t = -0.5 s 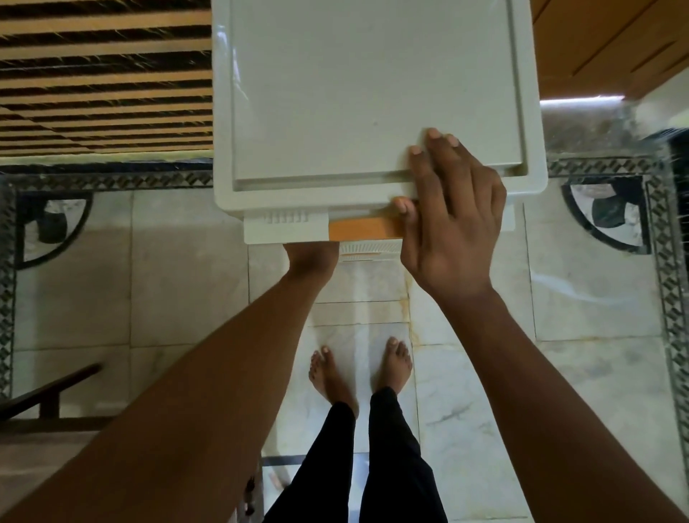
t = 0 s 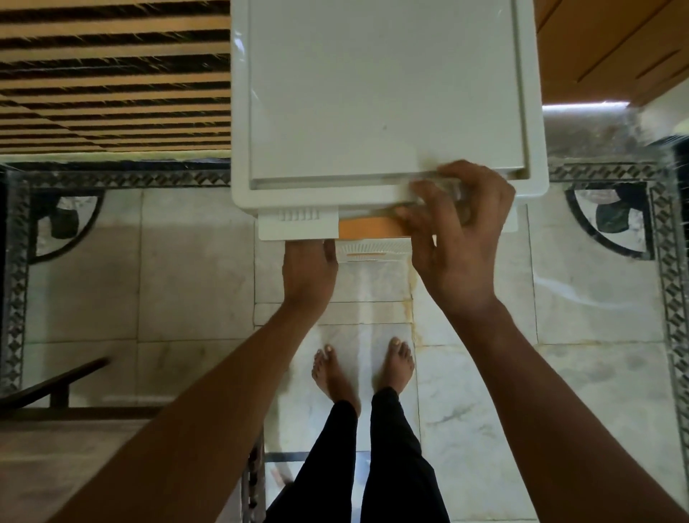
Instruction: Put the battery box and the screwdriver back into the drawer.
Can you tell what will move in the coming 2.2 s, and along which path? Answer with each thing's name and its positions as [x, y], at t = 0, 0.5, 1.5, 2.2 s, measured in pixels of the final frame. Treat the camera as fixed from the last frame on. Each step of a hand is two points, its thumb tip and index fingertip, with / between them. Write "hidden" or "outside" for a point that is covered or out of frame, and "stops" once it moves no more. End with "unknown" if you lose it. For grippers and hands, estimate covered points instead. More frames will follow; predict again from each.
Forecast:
right hand: [416, 197]/[424, 185] [411, 250]/[404, 226] [367, 293]/[385, 232] [388, 233]/[427, 234]

